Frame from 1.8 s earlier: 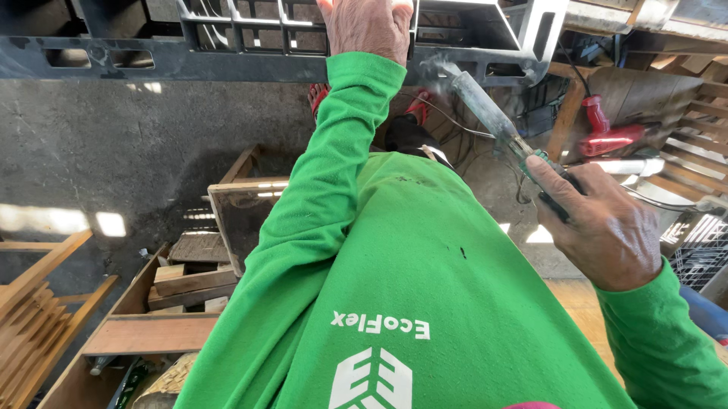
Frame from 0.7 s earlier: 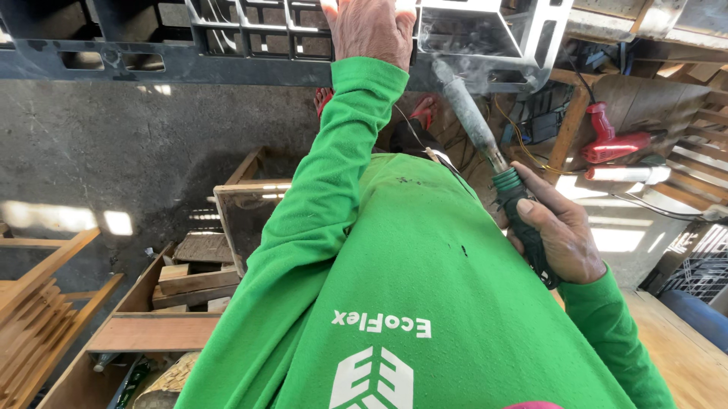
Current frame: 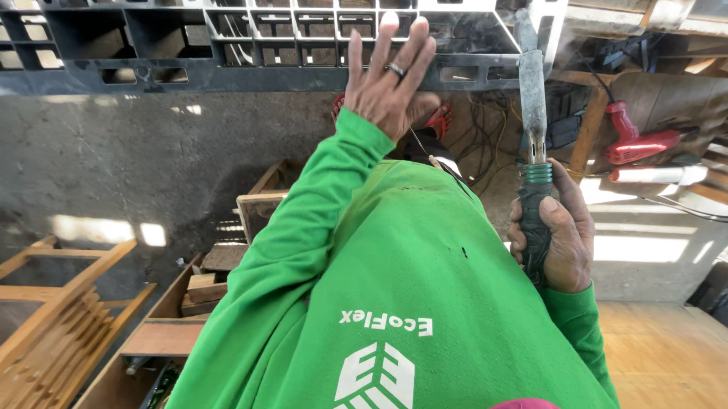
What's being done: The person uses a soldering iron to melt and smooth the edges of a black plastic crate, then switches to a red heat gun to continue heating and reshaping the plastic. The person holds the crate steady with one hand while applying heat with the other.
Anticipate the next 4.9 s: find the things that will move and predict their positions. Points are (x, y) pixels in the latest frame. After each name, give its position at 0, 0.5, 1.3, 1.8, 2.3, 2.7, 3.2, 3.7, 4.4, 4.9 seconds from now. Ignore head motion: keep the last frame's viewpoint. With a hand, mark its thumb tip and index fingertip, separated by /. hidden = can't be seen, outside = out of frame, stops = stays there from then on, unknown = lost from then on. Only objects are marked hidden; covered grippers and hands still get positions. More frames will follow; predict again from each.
soldering iron with green handle: (536, 153) (535, 148) (543, 159) (573, 166) (548, 178) (545, 157) (557, 146) (553, 154) (485, 133) (482, 129)
left hand: (445, 96)/(436, 33) (436, 125)/(424, 48) (451, 144)/(453, 55) (446, 110)/(457, 69) (486, 73)/(472, 52) (469, 56)/(444, 38) (482, 64)/(451, 40) (472, 71)/(438, 43) (388, 66)/(355, 35) (396, 66)/(364, 36)
right hand: (549, 204)/(551, 159) (546, 203)/(548, 166) (546, 217)/(552, 174) (566, 217)/(565, 180) (556, 224)/(554, 187) (560, 203)/(555, 163) (570, 191)/(584, 144) (555, 203)/(573, 163) (502, 178)/(505, 132) (500, 174)/(502, 128)

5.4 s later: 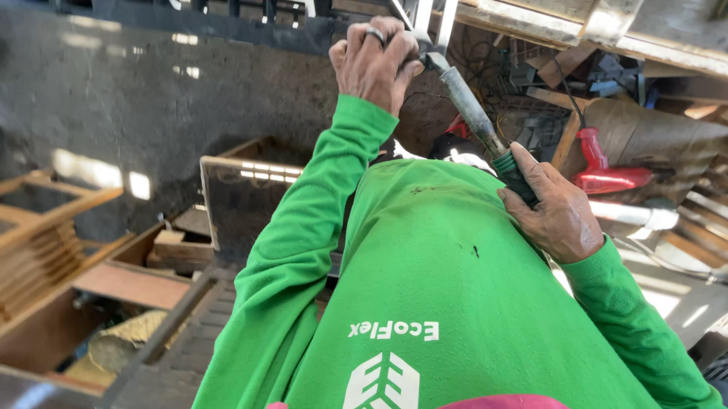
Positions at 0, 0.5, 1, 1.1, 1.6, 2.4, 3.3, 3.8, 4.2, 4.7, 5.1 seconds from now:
soldering iron with green handle: (497, 150) (507, 153) (506, 153) (505, 151) (485, 156) (490, 153) (504, 161) (502, 161) (501, 157) (499, 153) (504, 177)
left hand: (421, 68)/(412, 52) (433, 59)/(447, 46) (422, 50)/(439, 39) (422, 48)/(438, 39) (425, 46)/(441, 40) (442, 44)/(447, 36) (453, 33)/(446, 16) (476, 32)/(467, 11) (477, 25)/(468, 4) (484, 24)/outside (529, 56)/outside
right hand: (500, 198)/(517, 142) (504, 200)/(528, 148) (501, 202)/(525, 152) (498, 201)/(523, 149) (476, 199)/(506, 153) (479, 197)/(510, 152) (493, 205)/(521, 161) (483, 200)/(521, 158) (482, 193)/(519, 153) (482, 189)/(517, 152) (478, 202)/(523, 179)

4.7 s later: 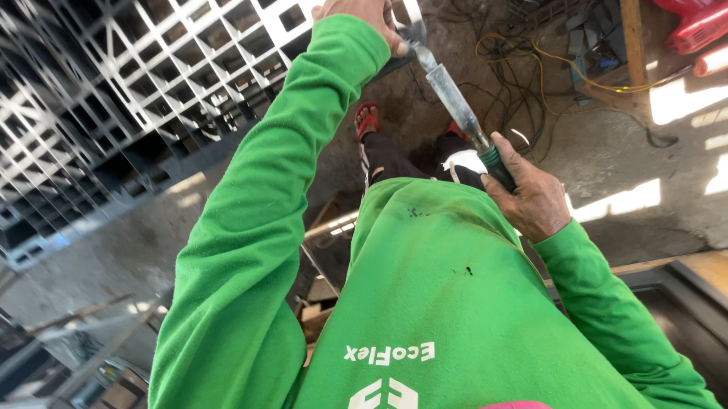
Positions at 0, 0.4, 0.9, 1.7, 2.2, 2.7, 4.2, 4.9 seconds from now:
soldering iron with green handle: (481, 142) (499, 160) (505, 165) (507, 164) (521, 158) (486, 166) (477, 129) (475, 135)
left hand: (403, 49)/(385, 30) (456, 48)/outside (483, 43)/outside (483, 40)/outside (507, 28)/outside (526, 27)/outside (550, 44)/outside (539, 45)/outside
right hand: (485, 182)/(498, 132) (488, 195)/(519, 154) (486, 204)/(519, 171) (488, 202)/(521, 165) (499, 192)/(535, 157) (472, 193)/(474, 179) (454, 147)/(463, 150) (454, 152)/(466, 156)

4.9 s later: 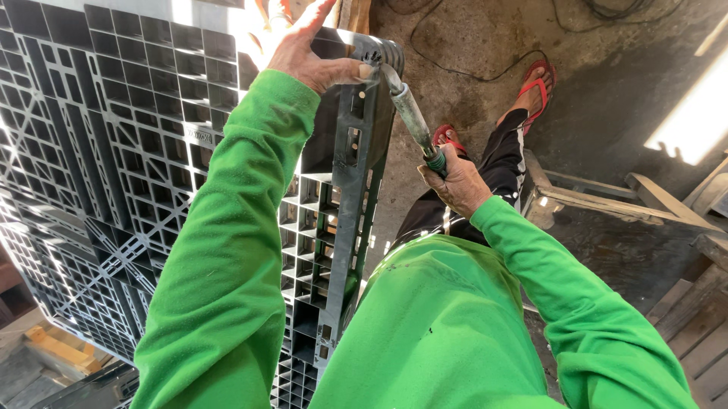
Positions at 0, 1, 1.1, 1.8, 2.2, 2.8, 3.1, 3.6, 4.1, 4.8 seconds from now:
soldering iron with green handle: (425, 144) (432, 155) (430, 156) (431, 155) (431, 156) (432, 155) (432, 156) (456, 164) (445, 169) (439, 167)
left hand: (368, 79)/outside (361, 82)/(327, 1) (362, 81)/(325, 3) (371, 84)/outside (372, 85)/(344, 1) (373, 85)/(347, 0) (372, 88)/(343, 2) (363, 78)/(328, 7) (355, 84)/(316, 15) (356, 82)/(323, 24)
right hand: (421, 171)/(438, 161) (428, 185)/(437, 176) (426, 186)/(436, 178) (425, 183)/(438, 175) (425, 182)/(439, 176) (425, 180)/(441, 173) (425, 180)/(441, 174) (450, 193)/(459, 186) (449, 200)/(456, 178) (443, 200)/(451, 178)

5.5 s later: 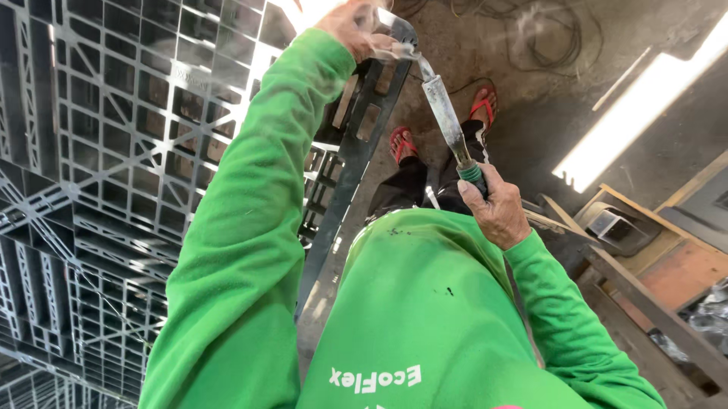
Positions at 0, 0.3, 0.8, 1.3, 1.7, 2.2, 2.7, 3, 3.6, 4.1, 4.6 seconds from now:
soldering iron with green handle: (461, 153) (462, 153) (453, 151) (451, 151) (452, 147) (455, 151) (451, 152) (449, 154) (456, 144) (452, 144) (448, 143)
left hand: (399, 54)/(390, 32) (384, 63)/(388, 37) (370, 78)/(353, 27) (366, 76)/(346, 60) (372, 71)/(354, 64) (367, 69)/(348, 58) (373, 71)/(351, 48) (368, 80)/(351, 32) (361, 77)/(341, 62) (363, 82)/(338, 60) (360, 92)/(334, 51)
right hand: (462, 185)/(467, 170) (464, 182)/(470, 168) (460, 183)/(468, 166) (459, 182)/(468, 163) (458, 177)/(468, 158) (462, 180)/(471, 160) (459, 181)/(467, 162) (457, 182)/(464, 162) (465, 176)/(473, 153) (464, 175)/(470, 150) (467, 174)/(476, 148)

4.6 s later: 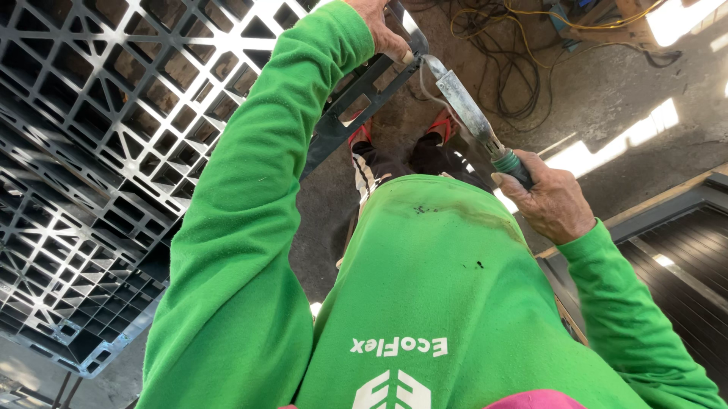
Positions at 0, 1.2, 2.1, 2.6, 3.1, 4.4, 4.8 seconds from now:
soldering iron with green handle: (491, 143) outside hidden hidden hidden hidden hidden
left hand: (404, 60)/(390, 4) (451, 77)/outside (502, 30)/outside (471, 118)/(472, 49) (433, 186)/(427, 124) (403, 11)/outside (352, 21)/(344, 16)
right hand: (498, 179)/(507, 158) outside unknown

